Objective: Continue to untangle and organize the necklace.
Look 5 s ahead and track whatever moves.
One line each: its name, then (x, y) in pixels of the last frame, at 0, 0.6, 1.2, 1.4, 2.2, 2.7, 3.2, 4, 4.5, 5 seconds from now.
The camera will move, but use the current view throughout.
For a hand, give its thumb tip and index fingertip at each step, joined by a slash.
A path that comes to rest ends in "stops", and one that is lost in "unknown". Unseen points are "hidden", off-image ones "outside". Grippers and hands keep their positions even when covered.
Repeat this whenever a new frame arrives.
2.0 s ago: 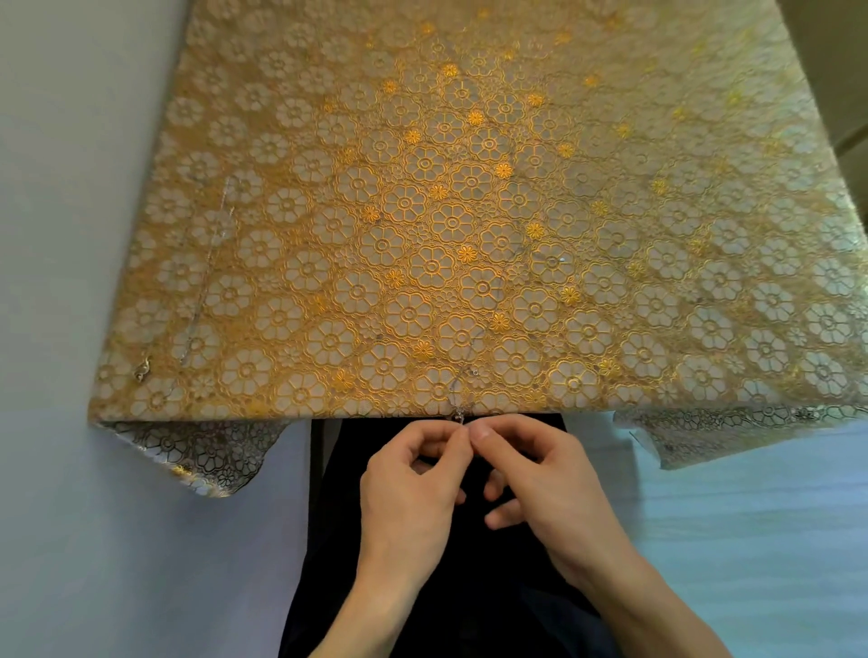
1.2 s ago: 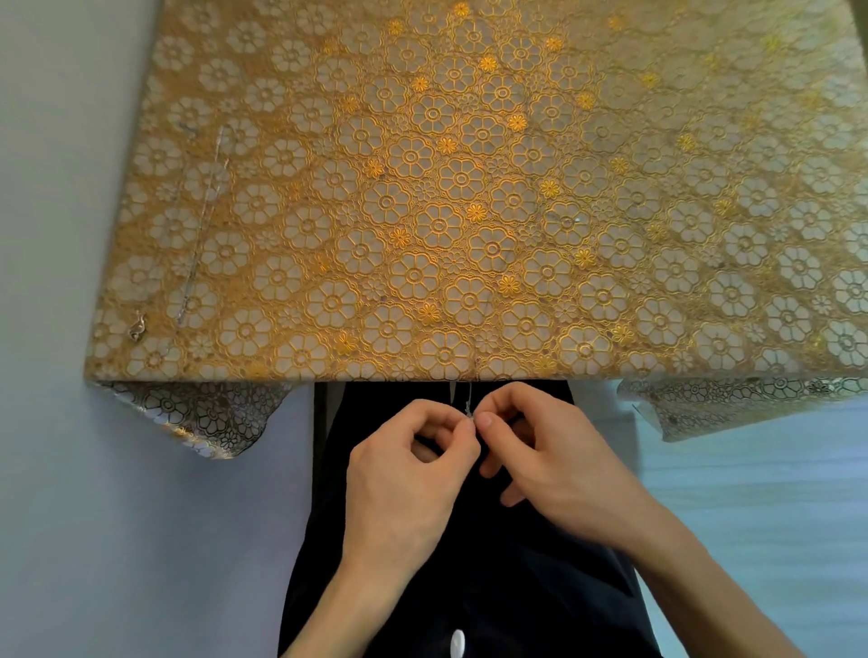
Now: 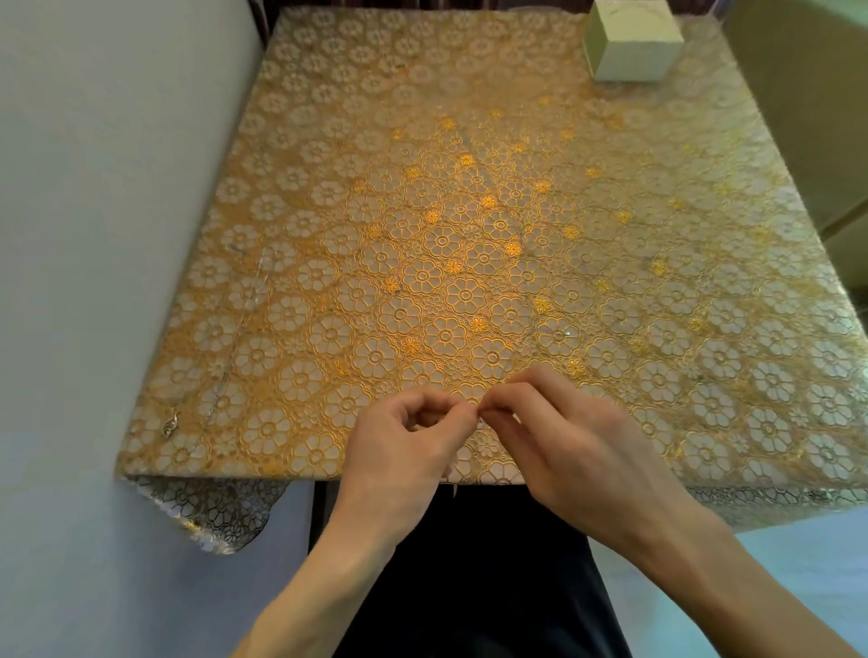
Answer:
thin silver necklace with leaf-shaped pendant: (477, 410) (474, 381) (470, 346) (471, 327) (486, 356) (485, 357) (492, 359) (504, 370) (510, 372) (518, 372)
left hand: (474, 400)/(475, 419) (462, 373)/(478, 381) (473, 341)/(466, 346) (475, 323)/(464, 326) (487, 348)/(478, 358) (488, 346)/(483, 357) (492, 353)/(476, 350) (493, 357)/(488, 364) (499, 353)/(493, 360) (517, 345)/(516, 348)
right hand: (487, 409)/(486, 400) (482, 372)/(483, 370) (473, 343)/(475, 348) (474, 324)/(480, 333) (490, 343)/(494, 346) (486, 351)/(496, 343) (495, 365)/(494, 350) (515, 365)/(514, 373) (524, 362)/(519, 357) (534, 349)/(531, 350)

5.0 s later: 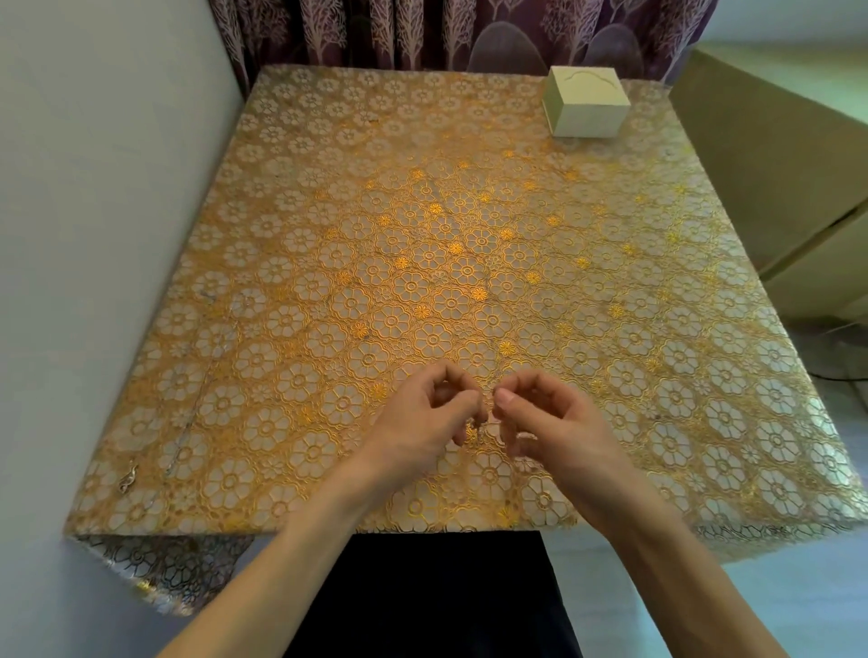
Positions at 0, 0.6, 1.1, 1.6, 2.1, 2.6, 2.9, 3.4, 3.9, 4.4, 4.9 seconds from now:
thin silver necklace with leaf-shaped pendant: (480, 421) (476, 408) (475, 409) (487, 412) (467, 441) (455, 464) (462, 461) (481, 471) (513, 474) (546, 511) (611, 504)
left hand: (479, 393)/(478, 396) (457, 381)/(464, 369) (453, 384)/(460, 372) (468, 404)/(477, 414) (450, 452)/(443, 427) (447, 477)/(432, 452) (458, 472)/(453, 460) (473, 471)/(470, 445) (500, 484)/(493, 452) (528, 534)/(548, 513) (539, 522)/(531, 542)
right hand: (494, 398)/(491, 399) (501, 401)/(497, 402) (507, 399)/(506, 398) (530, 389)/(528, 395) (549, 412)/(549, 429) (557, 414)/(566, 423) (565, 416)/(570, 414) (530, 456)/(526, 446) (512, 483)/(509, 456) (554, 518)/(559, 513) (614, 512)/(622, 494)

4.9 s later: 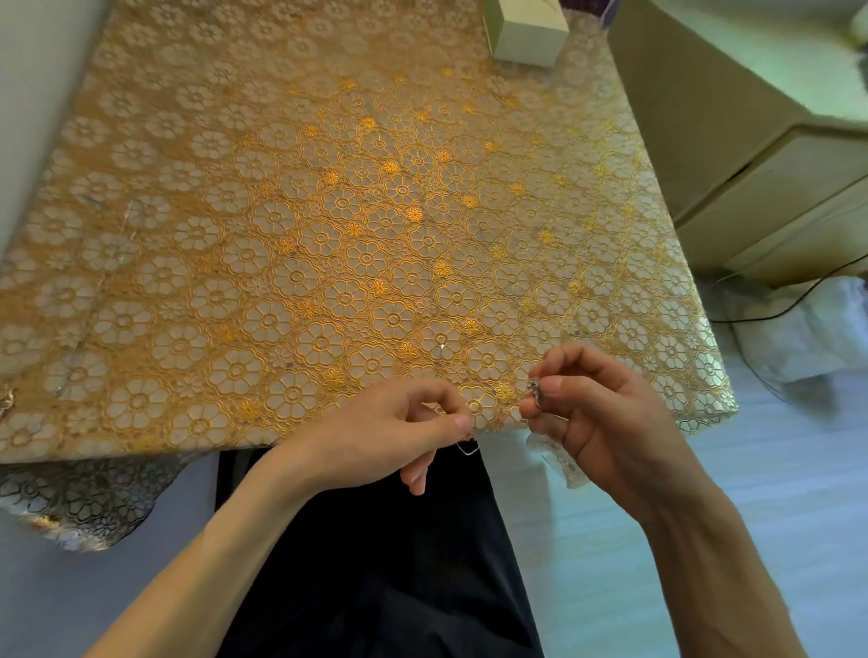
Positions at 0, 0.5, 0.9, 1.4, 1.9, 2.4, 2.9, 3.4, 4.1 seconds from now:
thin silver necklace with leaf-shaped pendant: (533, 391) (503, 384) (503, 379) (499, 377) (457, 362) (441, 371) (443, 357) stops
left hand: (468, 415)/(461, 434) (393, 328)/(385, 352) (353, 324)/(354, 341) (398, 394)/(374, 416) (438, 368)/(453, 350) (461, 389)/(448, 349) (449, 367)/(440, 359) (433, 359)/(432, 388) (427, 357)/(430, 387)
right hand: (535, 394)/(543, 378) (510, 393)/(499, 363) (511, 394)/(499, 337) (508, 405)/(497, 345) (456, 376)/(463, 342) (457, 364)/(471, 351) (451, 362)/(476, 362) (442, 361)/(459, 348) (442, 370)/(461, 346)

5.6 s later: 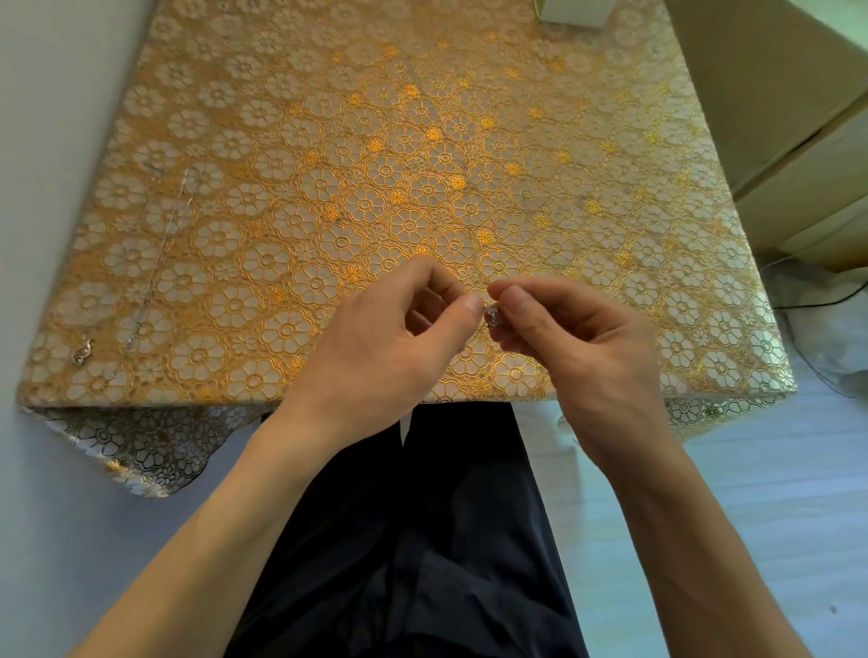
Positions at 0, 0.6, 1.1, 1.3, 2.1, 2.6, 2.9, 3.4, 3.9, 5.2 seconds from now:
thin silver necklace with leaf-shaped pendant: (491, 315) (476, 304) (474, 302) (480, 302) (482, 313) (484, 293) (487, 310) (484, 313) (466, 300) (468, 305)
left hand: (481, 299)/(469, 316) (465, 294)/(462, 321) (463, 299)/(457, 320) (468, 304)/(460, 321) (471, 306)/(461, 335) (471, 294)/(472, 318) (463, 308)/(471, 335) (462, 323)/(465, 345) (452, 303)/(449, 327) (450, 308)/(451, 331)
right hand: (513, 300)/(496, 287) (464, 334)/(459, 319) (467, 329)/(458, 332) (478, 326)/(472, 333) (511, 319)/(506, 330) (476, 328)/(473, 326) (485, 322)/(476, 331) (502, 314)/(494, 317) (493, 313)/(489, 330) (486, 300)/(481, 306)

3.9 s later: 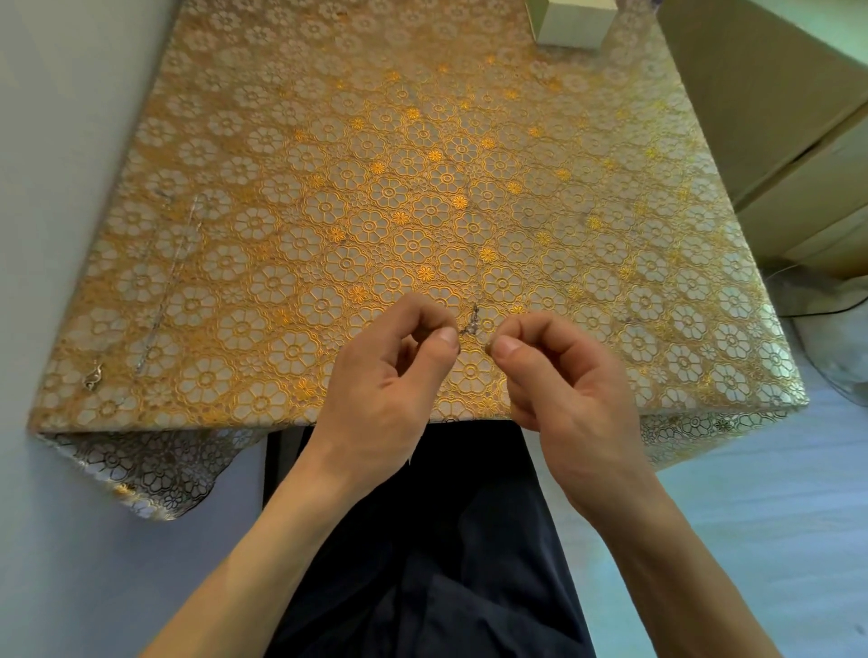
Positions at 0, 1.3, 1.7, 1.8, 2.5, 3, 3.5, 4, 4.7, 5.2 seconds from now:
thin silver necklace with leaf-shaped pendant: (471, 323) (473, 327) (466, 316) (468, 321) (462, 315) (466, 327) (462, 325) (451, 344) (453, 349) (452, 360)
left hand: (457, 326)/(454, 349) (455, 330)/(456, 352) (442, 322)/(450, 347) (445, 330)/(454, 353) (448, 320)/(449, 346) (448, 325)/(442, 342) (457, 341)/(455, 345) (450, 349)/(453, 350) (457, 355)/(454, 373) (447, 367)/(449, 378)
right hand: (497, 335)/(494, 352) (491, 322)/(485, 328) (477, 337)/(478, 356) (477, 338)/(478, 354) (470, 347)/(466, 337) (490, 323)/(479, 301) (487, 337)/(484, 320) (476, 355)/(474, 336) (468, 344)/(466, 347) (466, 355)/(464, 366)

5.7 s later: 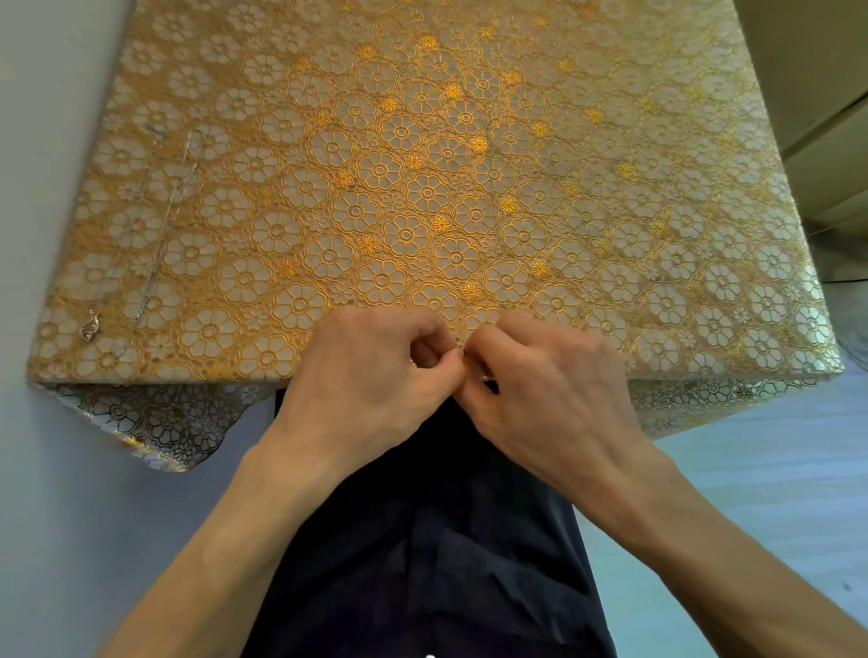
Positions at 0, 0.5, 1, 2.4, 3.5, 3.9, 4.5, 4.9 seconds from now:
thin silver necklace with leaf-shaped pendant: (460, 349) (459, 346) (454, 397) (467, 396) (472, 399) (468, 405) (453, 392) (462, 394)
left hand: (465, 347)/(456, 358) (459, 350)/(450, 364) (452, 400)/(434, 400) (443, 394)/(460, 420) (454, 399)/(467, 419) (450, 402)/(456, 427) (435, 390)/(449, 413) (444, 389)/(454, 415)
right hand: (467, 353)/(490, 369) (472, 351)/(473, 354) (466, 394)/(462, 405) (481, 369)/(481, 382) (476, 359)/(477, 375) (474, 364)/(475, 379) (468, 391)/(468, 412) (483, 381)/(483, 398)

